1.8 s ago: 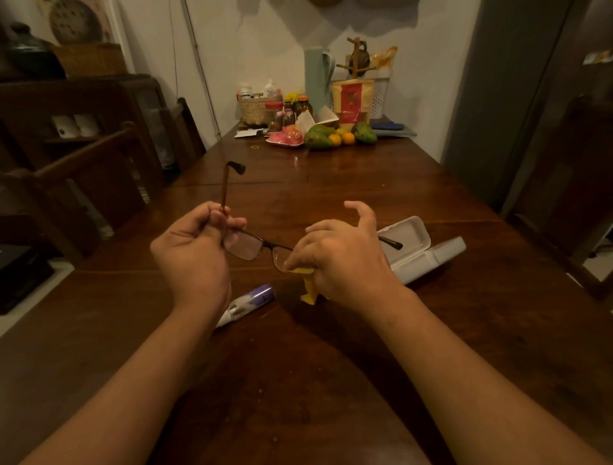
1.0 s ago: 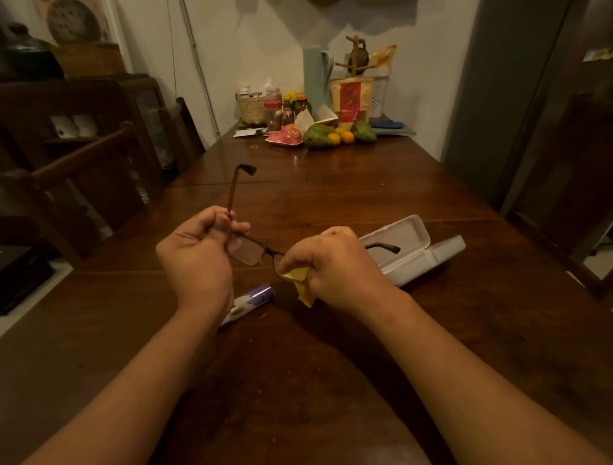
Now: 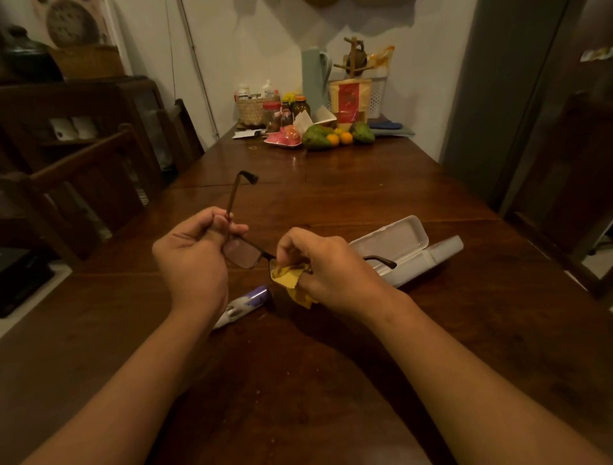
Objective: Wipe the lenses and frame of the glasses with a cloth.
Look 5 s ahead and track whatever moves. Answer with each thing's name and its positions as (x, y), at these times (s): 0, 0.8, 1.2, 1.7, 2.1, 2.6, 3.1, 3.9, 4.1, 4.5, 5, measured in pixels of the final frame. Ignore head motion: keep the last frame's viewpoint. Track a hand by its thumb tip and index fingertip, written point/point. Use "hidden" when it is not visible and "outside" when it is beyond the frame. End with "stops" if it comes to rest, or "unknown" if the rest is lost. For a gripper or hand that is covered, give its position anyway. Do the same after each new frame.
dark-framed eyeglasses: (266, 256) (266, 256) (270, 254) (274, 249) (279, 250) (277, 254) (272, 261) (274, 262) (272, 263) (273, 263) (272, 257)
yellow cleaning cloth: (294, 284) (292, 283) (300, 280) (300, 277) (299, 269) (289, 270) (284, 270) (284, 276) (273, 278) (272, 280) (282, 292)
left hand: (220, 215)/(230, 213) (222, 216)/(230, 212) (227, 214)/(236, 200) (232, 218)/(247, 214) (240, 221)/(254, 215) (241, 221)/(254, 212) (243, 223)/(256, 214) (249, 222)/(262, 215) (248, 224)/(260, 216) (250, 225)/(261, 218) (236, 220)/(245, 210)
right hand: (289, 277)/(274, 261) (286, 276)/(273, 263) (301, 265)/(285, 254) (299, 257)/(286, 249) (291, 240)/(290, 225) (286, 255)/(269, 245) (277, 257)/(270, 255) (276, 258)/(274, 257) (267, 268)/(263, 264) (265, 265)/(262, 260) (283, 280)/(266, 278)

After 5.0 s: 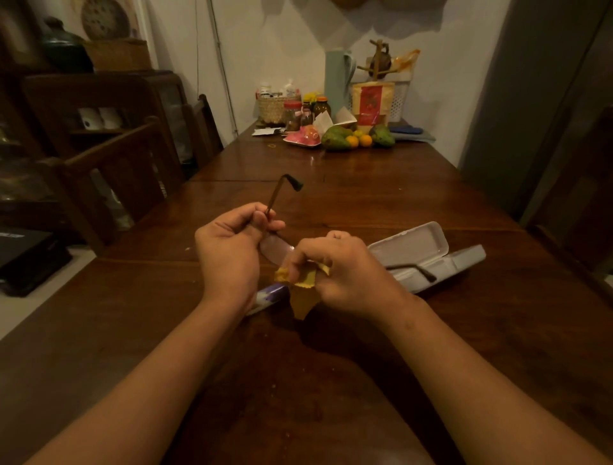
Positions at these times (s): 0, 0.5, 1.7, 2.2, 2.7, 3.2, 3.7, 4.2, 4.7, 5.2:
dark-framed eyeglasses: (293, 254) (283, 239) (268, 232) (265, 235) (267, 238) (274, 237) (285, 239) (290, 235) (284, 237) (281, 241)
yellow cleaning cloth: (303, 290) (318, 268) (299, 265) (297, 276) (298, 276) (308, 276) (308, 274) (322, 266) (316, 274) (315, 276)
left hand: (260, 215)/(270, 206) (235, 204)/(246, 192) (225, 212)/(225, 193) (221, 211)/(224, 194) (219, 209)/(226, 196) (225, 205)/(233, 195) (239, 208)/(250, 198) (242, 217)/(249, 203) (236, 209)/(245, 200) (235, 209)/(244, 203)
right hand: (303, 277)/(288, 274) (314, 250)/(299, 241) (298, 252)/(289, 248) (300, 271)/(290, 266) (307, 276)/(294, 276) (316, 259)/(309, 268) (314, 259)/(307, 260) (327, 246)/(319, 240) (315, 256)/(306, 256) (314, 267)/(299, 259)

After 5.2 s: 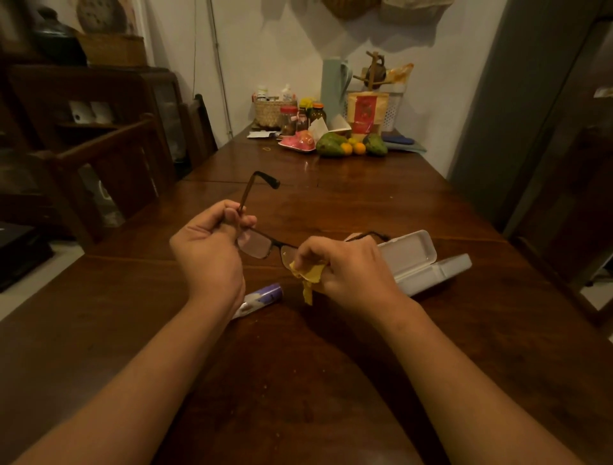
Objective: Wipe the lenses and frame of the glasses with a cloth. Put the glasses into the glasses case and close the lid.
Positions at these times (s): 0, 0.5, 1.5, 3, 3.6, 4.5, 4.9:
dark-framed eyeglasses: (277, 244) (235, 225) (233, 222) (259, 251) (262, 216) (371, 204) (424, 238)
yellow cleaning cloth: (308, 280) (310, 274) (288, 281) stops
left hand: (232, 211)/(242, 205) (187, 197)/(194, 191) (185, 207)/(190, 200) (215, 240)/(238, 235) (224, 254)/(242, 234) (331, 242)/(321, 225) (389, 249)/(373, 255)
right hand: (308, 271)/(294, 262) (314, 257)/(302, 249) (285, 204)/(289, 196) (288, 239)/(285, 232) (266, 232)/(285, 180) (361, 213)/(354, 187) (409, 246)/(397, 222)

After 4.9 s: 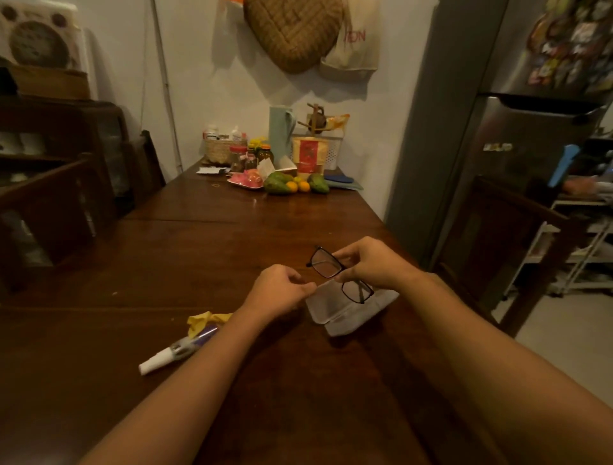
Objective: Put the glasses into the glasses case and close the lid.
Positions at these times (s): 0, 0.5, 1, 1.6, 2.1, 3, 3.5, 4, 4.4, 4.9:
dark-framed eyeglasses: (341, 275) (356, 286) (341, 307) (349, 312) (349, 312) hidden hidden hidden hidden hidden
translucent grey glasses case: (349, 307) (342, 302) (333, 301) (337, 300) (342, 313) (348, 308) (339, 295) (339, 293) (336, 280) (336, 280)
left hand: (318, 284)/(305, 290) (310, 278)/(314, 273) (305, 276)/(311, 267) (306, 283)/(312, 268) (342, 323)/(339, 291) (334, 315)/(341, 287) (315, 303)/(326, 289) (306, 300)/(317, 293) (310, 293)/(321, 273) (321, 294)/(320, 273)
right hand: (335, 280)/(325, 260) (353, 289)/(334, 266) (346, 308)/(327, 264) (367, 253)/(360, 253) (354, 274)/(345, 281) (361, 290)/(350, 277) (359, 297)/(355, 296) (363, 297)/(353, 292) (350, 297)/(347, 277) (355, 296)/(348, 274)

